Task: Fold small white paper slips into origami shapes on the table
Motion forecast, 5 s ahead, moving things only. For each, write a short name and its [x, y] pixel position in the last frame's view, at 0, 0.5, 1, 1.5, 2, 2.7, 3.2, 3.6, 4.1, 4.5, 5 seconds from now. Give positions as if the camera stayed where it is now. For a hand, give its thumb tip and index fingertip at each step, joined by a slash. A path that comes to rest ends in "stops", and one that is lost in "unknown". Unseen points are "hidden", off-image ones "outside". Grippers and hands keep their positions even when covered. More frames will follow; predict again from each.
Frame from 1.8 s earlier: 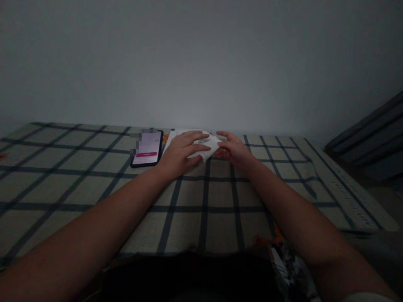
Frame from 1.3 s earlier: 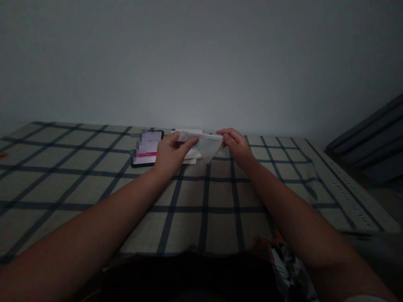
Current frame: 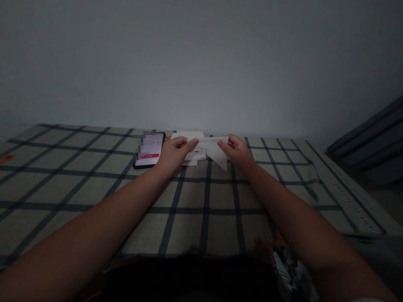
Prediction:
folded white printed paper slip: [211, 148] [211, 148] [211, 153] [213, 162] [213, 166] [213, 167] stops
left hand: [199, 141]/[194, 150] [197, 139]/[198, 139] [204, 148]/[203, 148] [206, 152]/[204, 154] [205, 150]/[205, 154] [203, 147]/[204, 152] [203, 147]/[203, 153] [207, 153]/[205, 155] [206, 150]/[198, 162] [203, 146]/[205, 156] [207, 151]/[203, 159]
right hand: [218, 143]/[220, 145] [218, 142]/[221, 144] [215, 147]/[220, 150] [213, 150]/[213, 151] [213, 152]/[216, 155] [211, 154]/[214, 156] [211, 154]/[213, 157] stops

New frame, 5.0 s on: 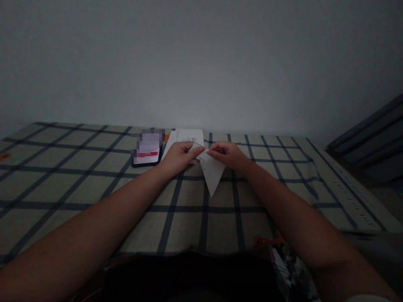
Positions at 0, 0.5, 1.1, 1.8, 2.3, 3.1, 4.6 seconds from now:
folded white printed paper slip: [210, 167] [212, 167] [211, 168] [204, 152] [205, 146] [202, 149] [200, 150]
left hand: [206, 149]/[202, 157] [207, 151]/[205, 155] [206, 150]/[203, 156] [194, 138]/[195, 143] [193, 133]/[205, 138] [205, 148]/[204, 150] [206, 149]/[203, 151]
right hand: [208, 154]/[210, 155] [208, 154]/[211, 155] [208, 153]/[210, 154] [215, 145]/[216, 147] [224, 141]/[222, 141] [210, 148]/[213, 150] [217, 138]/[214, 147]

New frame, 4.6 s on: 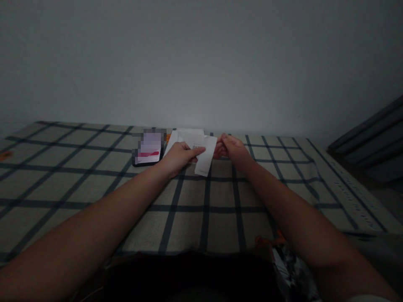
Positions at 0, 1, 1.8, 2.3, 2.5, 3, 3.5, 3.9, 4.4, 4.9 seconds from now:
left hand: [207, 149]/[204, 151] [206, 145]/[205, 156] [209, 154]/[209, 151] [209, 154]/[208, 151] [209, 154]/[208, 147] [209, 154]/[208, 147] [209, 152]/[208, 146] [208, 154]/[208, 148] [208, 154]/[207, 151] [201, 140]/[199, 134]
right hand: [218, 137]/[215, 147] [212, 146]/[215, 150] [211, 148]/[220, 152] [210, 148]/[219, 153] [210, 148]/[219, 153] [210, 148]/[220, 153] [213, 144]/[215, 149] [215, 144]/[217, 149] [216, 142]/[215, 147] [213, 148]/[210, 148]

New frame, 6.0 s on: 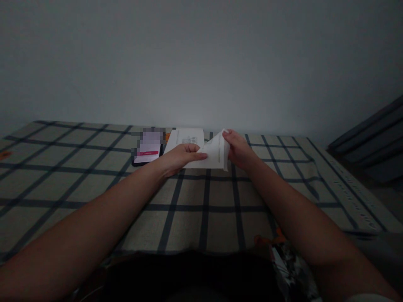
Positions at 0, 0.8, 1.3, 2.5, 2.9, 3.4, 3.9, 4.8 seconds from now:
folded white printed paper slip: [210, 154] [204, 173] [205, 179] [204, 171] [203, 172] [206, 174] [208, 174] [199, 167]
left hand: [208, 158]/[204, 159] [206, 148]/[205, 152] [200, 158]/[204, 157] [204, 147]/[200, 150] [202, 148]/[197, 151] [205, 152]/[202, 154] [205, 154]/[200, 156] [198, 147]/[194, 149]
right hand: [222, 133]/[223, 137] [210, 148]/[212, 150] [208, 151]/[208, 151] [208, 156]/[212, 160] [207, 157]/[212, 162] [206, 159]/[209, 162] [206, 156]/[208, 157] [213, 157]/[212, 159]

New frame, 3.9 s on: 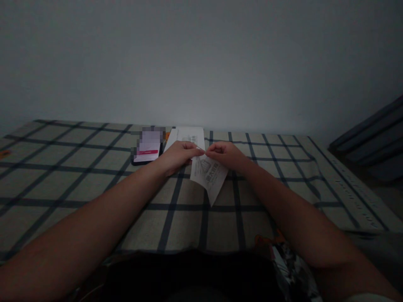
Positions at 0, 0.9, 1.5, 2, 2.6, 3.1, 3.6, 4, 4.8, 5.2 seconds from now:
folded white printed paper slip: [208, 174] [199, 166] [196, 162] [201, 166] [201, 187] [205, 170] [202, 173] stops
left hand: [205, 153]/[200, 155] [198, 146]/[193, 148] [193, 142]/[189, 143] [192, 148]/[193, 147] [198, 174]/[199, 177] [205, 159]/[198, 166] [204, 157]/[204, 156] stops
right hand: [206, 155]/[208, 156] [213, 156]/[212, 158] [211, 153]/[213, 158] [210, 157]/[212, 163] [207, 169]/[211, 174] [208, 157]/[211, 159] [208, 155]/[211, 158] [209, 155]/[210, 157] [213, 155]/[212, 156] [209, 157]/[207, 154]

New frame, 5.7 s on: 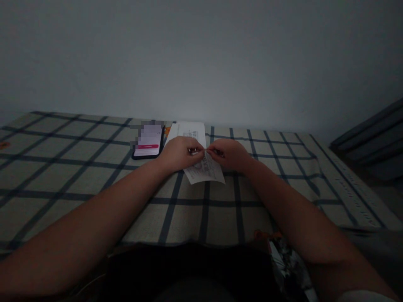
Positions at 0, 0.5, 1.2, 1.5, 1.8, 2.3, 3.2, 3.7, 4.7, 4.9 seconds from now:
folded white printed paper slip: [204, 168] [212, 156] [210, 145] [209, 150] [197, 153] [192, 168] [193, 178] [193, 181] stops
left hand: [202, 153]/[202, 153] [197, 149]/[195, 148] [189, 138]/[187, 140] [199, 138]/[191, 145] [197, 136]/[196, 140] [204, 151]/[208, 143] [206, 153]/[205, 157] stops
right hand: [209, 153]/[211, 156] [220, 143]/[219, 145] [226, 136]/[226, 139] [222, 140]/[222, 143] [222, 134]/[219, 146] [208, 150]/[201, 143] [208, 153]/[206, 153] [208, 156]/[208, 155] stops

